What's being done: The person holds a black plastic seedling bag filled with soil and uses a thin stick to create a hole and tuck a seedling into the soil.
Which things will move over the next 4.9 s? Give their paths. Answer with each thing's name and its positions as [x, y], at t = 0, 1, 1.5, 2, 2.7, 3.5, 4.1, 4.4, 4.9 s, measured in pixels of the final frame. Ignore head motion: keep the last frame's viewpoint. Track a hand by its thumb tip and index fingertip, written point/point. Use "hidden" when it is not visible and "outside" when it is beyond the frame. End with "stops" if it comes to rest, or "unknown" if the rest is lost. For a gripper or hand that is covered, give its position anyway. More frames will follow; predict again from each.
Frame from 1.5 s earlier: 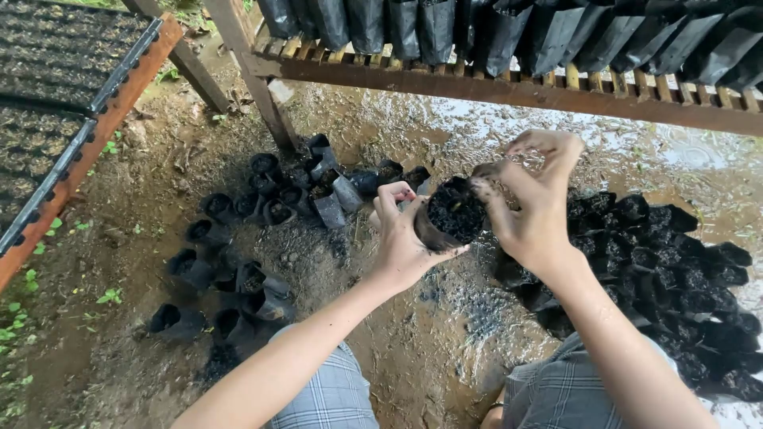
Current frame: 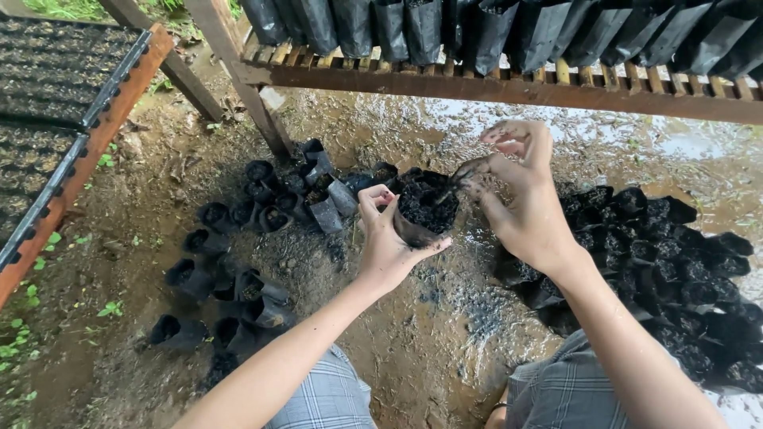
black plastic seedling bag filled with soil: [426, 211] [432, 213] [438, 223] [434, 211] [422, 205] [420, 203] [431, 211] stops
thin wooden stick: [446, 194] [447, 193] [449, 195] [450, 186] [452, 173] [450, 193] [462, 192] [460, 186] [469, 183]
left hand: [451, 241]/[412, 216] [455, 248]/[414, 212] [459, 254]/[421, 225] [455, 241]/[417, 218] [448, 237]/[408, 206] [444, 240]/[409, 213] [453, 251]/[412, 227] stops
right hand: [472, 184]/[477, 185] [474, 176]/[482, 180] [463, 202]/[461, 204] [461, 191]/[462, 197] [487, 150]/[491, 151] [486, 162]/[482, 164] [498, 160]/[490, 156] [496, 152]/[496, 157] [505, 150]/[511, 158]

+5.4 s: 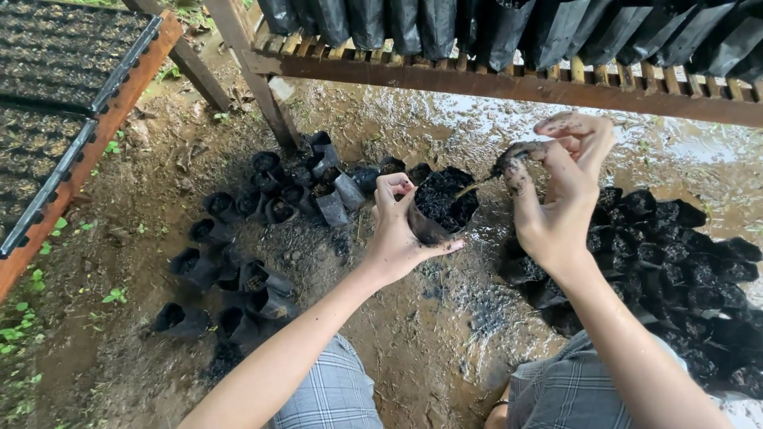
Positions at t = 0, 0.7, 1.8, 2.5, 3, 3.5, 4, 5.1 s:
thin wooden stick: [477, 185] [469, 193] hidden [470, 190] [481, 186] [480, 188] [479, 190] [466, 201]
left hand: [466, 247]/[426, 214] [468, 242]/[425, 206] [462, 240]/[419, 199] [471, 249]/[426, 203] [471, 247]/[422, 197] [469, 250]/[430, 213] [466, 235]/[428, 201] [460, 238]/[425, 197]
right hand: [514, 157]/[521, 168] [488, 170]/[503, 180] [476, 185]/[494, 195] [502, 191]/[511, 186] [536, 157]/[534, 156] [465, 200]/[466, 206] [536, 162]/[545, 163] [493, 185]/[496, 192]

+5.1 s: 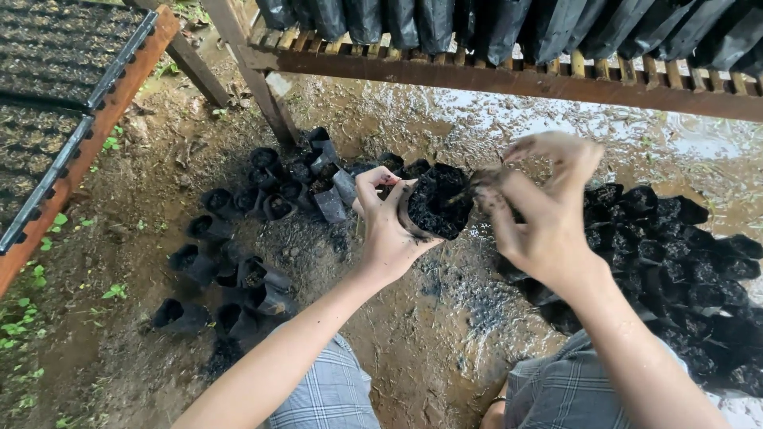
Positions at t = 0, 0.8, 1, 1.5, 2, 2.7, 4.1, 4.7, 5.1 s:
black plastic seedling bag filled with soil: [436, 204] [415, 183] [404, 178] [411, 175] [406, 187] [411, 189] [422, 195] [418, 191] [417, 190]
left hand: [455, 233]/[420, 191] [439, 208]/[400, 186] [426, 201]/[383, 170] [426, 202]/[396, 175] [421, 206]/[395, 182] [423, 208]/[397, 183] [439, 219]/[407, 192] stops
right hand: [487, 179]/[490, 186] [491, 157]/[510, 169] [502, 168]/[509, 183] [458, 204]/[461, 191] [446, 202]/[431, 196] [445, 197]/[433, 199] [428, 171]/[432, 158] stops

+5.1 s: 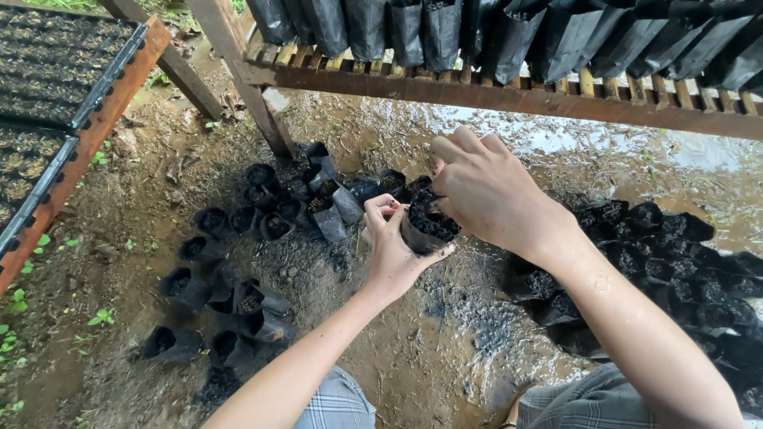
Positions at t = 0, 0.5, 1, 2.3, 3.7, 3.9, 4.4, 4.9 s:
black plastic seedling bag filled with soil: [429, 224] [429, 225] [428, 223] [419, 212] [433, 210] [430, 212] [426, 226] [446, 254]
left hand: [452, 250]/[416, 224] [451, 253]/[414, 224] [450, 251]/[413, 220] [445, 237]/[404, 219] [445, 239]/[415, 215] [449, 239]/[414, 216] [448, 267]/[409, 224] [475, 293]/[428, 254]
right hand: [448, 210]/[448, 196] [453, 210]/[448, 190] [448, 202]/[450, 198] [474, 154]/[478, 179] [437, 222]/[439, 214] [453, 203]/[449, 199] [466, 158]/[469, 147] [468, 228]/[462, 209]

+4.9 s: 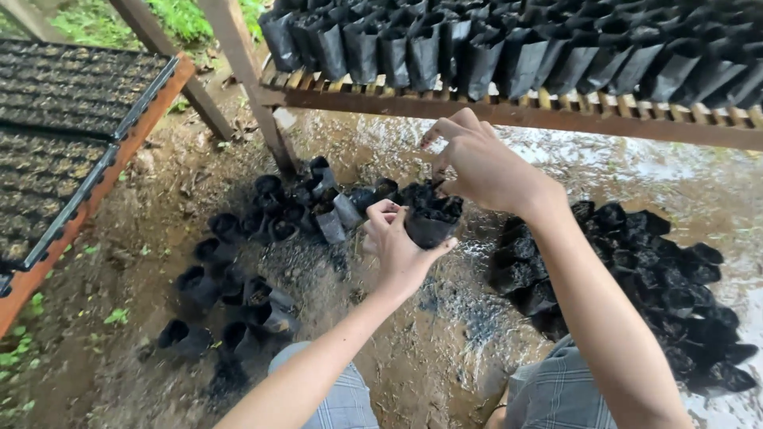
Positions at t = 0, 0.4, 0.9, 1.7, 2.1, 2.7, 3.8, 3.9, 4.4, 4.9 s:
black plastic seedling bag filled with soil: [432, 218] [419, 221] [406, 220] [422, 211] stops
left hand: [455, 245]/[418, 220] [444, 245]/[406, 226] [435, 237]/[394, 216] [449, 233]/[413, 209] [445, 234]/[407, 210] stops
right hand: [447, 193]/[442, 180] [428, 198]/[416, 189] [413, 202]/[405, 167] [437, 199]/[418, 173] [430, 194]/[424, 179] [421, 201]/[421, 177] [423, 199]/[421, 173] [426, 200]/[422, 172] [432, 192]/[425, 175] [426, 190]/[423, 170]

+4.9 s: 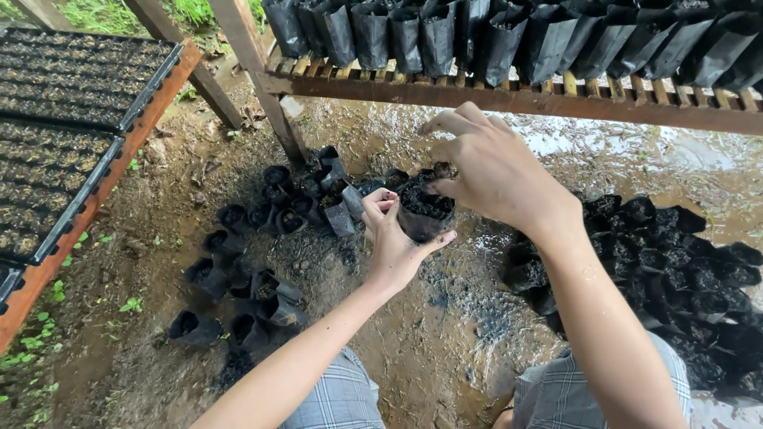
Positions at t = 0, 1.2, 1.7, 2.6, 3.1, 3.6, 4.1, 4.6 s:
left hand: [456, 233]/[414, 207] [455, 233]/[399, 197] [451, 231]/[409, 199] [451, 227]/[408, 213] stops
right hand: [434, 190]/[431, 167] [441, 190]/[432, 172] [434, 195]/[433, 181] [451, 171]/[426, 177] [479, 169]/[416, 164] [427, 178]/[414, 134] [415, 196]/[406, 115] [417, 205]/[425, 193]

